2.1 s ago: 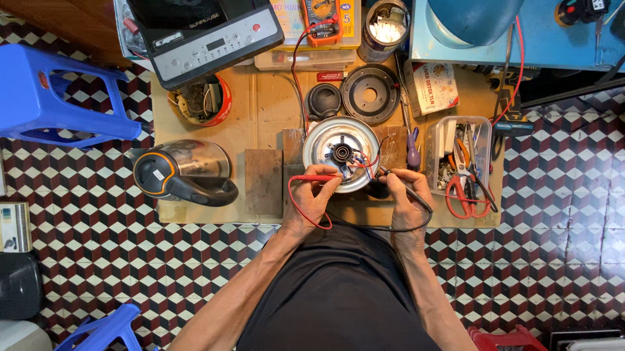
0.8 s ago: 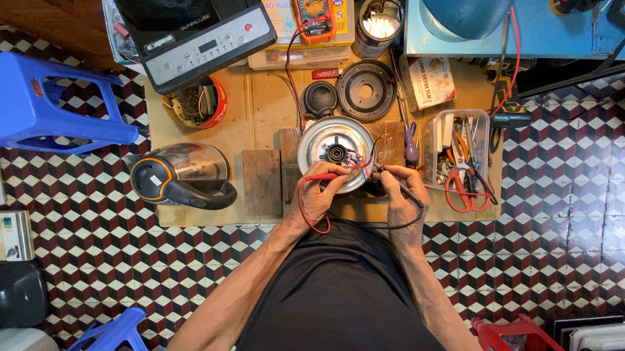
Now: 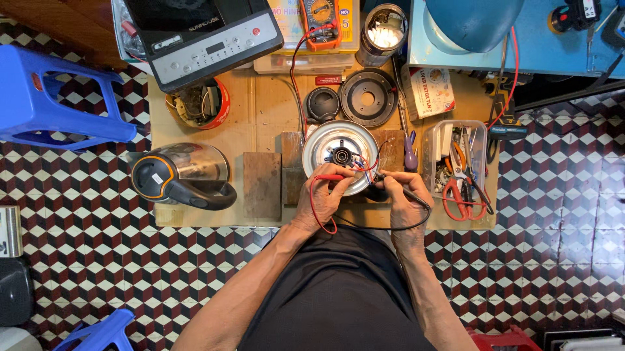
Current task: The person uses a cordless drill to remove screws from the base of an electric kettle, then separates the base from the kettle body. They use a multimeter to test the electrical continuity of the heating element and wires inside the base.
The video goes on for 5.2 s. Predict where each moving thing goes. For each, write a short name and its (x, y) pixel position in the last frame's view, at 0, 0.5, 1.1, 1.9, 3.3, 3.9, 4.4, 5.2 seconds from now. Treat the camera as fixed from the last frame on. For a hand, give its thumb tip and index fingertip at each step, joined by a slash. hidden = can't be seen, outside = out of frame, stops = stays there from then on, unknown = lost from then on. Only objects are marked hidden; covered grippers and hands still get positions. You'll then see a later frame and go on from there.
red multimeter probe: (332, 177) (331, 177) (330, 176) (330, 176) (310, 169) (307, 169) (303, 170) (327, 168)
black multimeter probe: (400, 189) (390, 186) (384, 185) (381, 186) (374, 198) (372, 198) (376, 197) (399, 187)
left hand: (350, 180)/(348, 176) (350, 180)/(348, 176) (349, 179)/(347, 175) (350, 181)/(347, 176) (331, 169)/(331, 165) (329, 167)/(328, 161) (323, 167)/(323, 162) (345, 168)/(343, 162)
right hand: (390, 178)/(386, 174) (376, 179)/(376, 172) (371, 178)/(375, 173) (368, 178)/(372, 171) (361, 194)/(364, 183) (360, 193)/(363, 186) (363, 192)/(366, 185) (381, 181)/(381, 180)

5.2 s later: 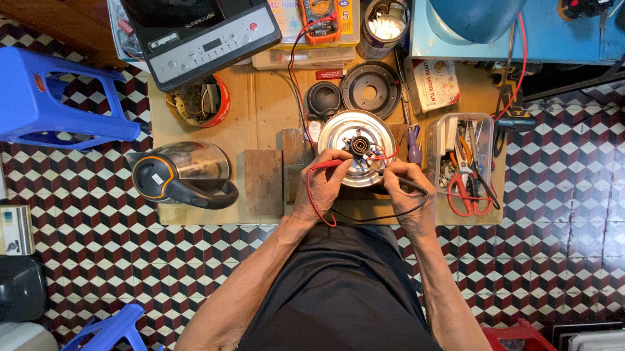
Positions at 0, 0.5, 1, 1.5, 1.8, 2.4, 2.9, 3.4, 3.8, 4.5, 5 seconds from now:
red multimeter probe: (331, 163) (337, 160) (339, 160) (338, 160) (337, 160) (336, 161) (327, 162) (314, 151) (315, 149) (313, 152) (310, 157)
black multimeter probe: (405, 181) (412, 180) (411, 180) (411, 180) (410, 180) (409, 180) (401, 183) (388, 185) stops
left hand: (349, 162)/(347, 156) (356, 161)/(354, 155) (358, 161)/(354, 155) (356, 162)/(354, 155) (355, 162)/(354, 155) (354, 162)/(351, 155) (346, 163)/(345, 157) (336, 148)/(335, 145) (338, 147)/(337, 144) (336, 149)/(335, 146) (330, 153)/(330, 148)
right hand: (387, 175)/(387, 174) (392, 173)/(392, 172) (392, 174)/(392, 173) (391, 173)/(391, 173) (391, 173)/(390, 173) (390, 174)/(389, 174) (384, 176)/(385, 176) (372, 181)/(375, 176) (370, 181)/(374, 175) stops

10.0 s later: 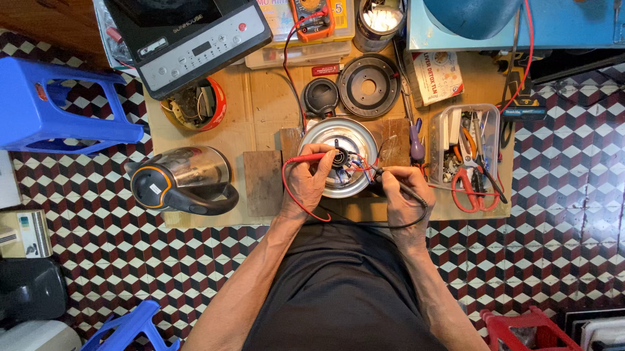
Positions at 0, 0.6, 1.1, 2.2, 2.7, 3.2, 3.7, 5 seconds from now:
black multimeter probe: (401, 186) (372, 173) (370, 175) (358, 185) (359, 186) (354, 186) (361, 186) (393, 192)
right hand: (388, 175)/(386, 173) (360, 168)/(363, 158) (358, 168)/(362, 161) (350, 180)/(354, 169) (350, 181)/(354, 169) (348, 184)/(349, 171) (352, 179)/(356, 168) (386, 185)/(390, 178)

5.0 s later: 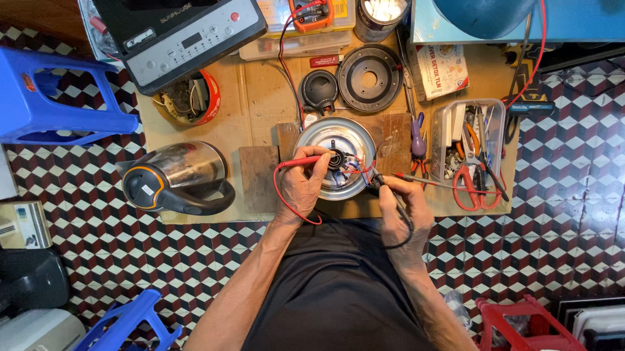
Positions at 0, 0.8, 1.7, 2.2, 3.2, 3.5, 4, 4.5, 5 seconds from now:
black multimeter probe: (393, 195) (391, 199) (387, 190) (389, 187) (393, 183) (396, 176) (393, 174) stops
right hand: (385, 188)/(389, 180) (381, 189)/(382, 186) (374, 180)/(377, 177) (375, 177)/(377, 177) (378, 174)/(377, 174) stops

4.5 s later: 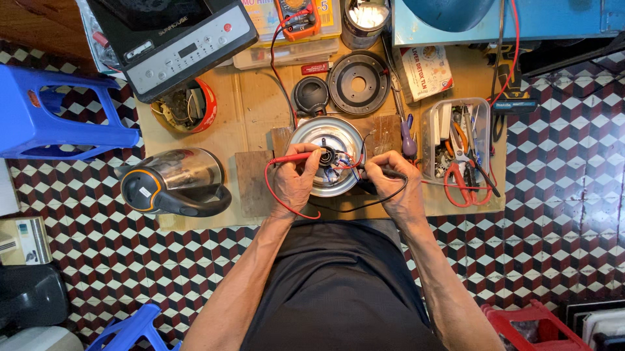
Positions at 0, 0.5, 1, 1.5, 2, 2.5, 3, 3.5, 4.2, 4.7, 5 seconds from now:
red multimeter probe: (295, 157) (295, 158) (294, 158) (295, 156) (298, 157) (237, 172) (272, 178) stops
black multimeter probe: (385, 172) (383, 173) (384, 173) (403, 173) (395, 174) (403, 190) (351, 166) (351, 166) hidden hidden hidden
upturned steel kettle with exposed wiring: (326, 156) (326, 156) (326, 156) (326, 156) (326, 156) (326, 156) (326, 156) (340, 161) (350, 170) (332, 176) (338, 171)
left hand: (318, 154)/(318, 150) (318, 154)/(317, 150) (317, 153)/(317, 149) (318, 153)/(318, 150) (318, 153)/(319, 151) (253, 161)/(255, 150) (255, 177)/(239, 153) (357, 189)/(306, 158) (368, 193)/(316, 167) (368, 191)/(308, 165) (369, 198)/(316, 156)
right hand: (369, 165)/(369, 167) (369, 165)/(369, 168) (369, 165)/(369, 167) (397, 168)/(396, 165) (402, 185)/(400, 159) (402, 197)/(408, 184) (429, 193)/(433, 183) (440, 178)/(455, 169) (402, 144)/(405, 144) (410, 135)/(411, 131) (411, 139)/(416, 134)

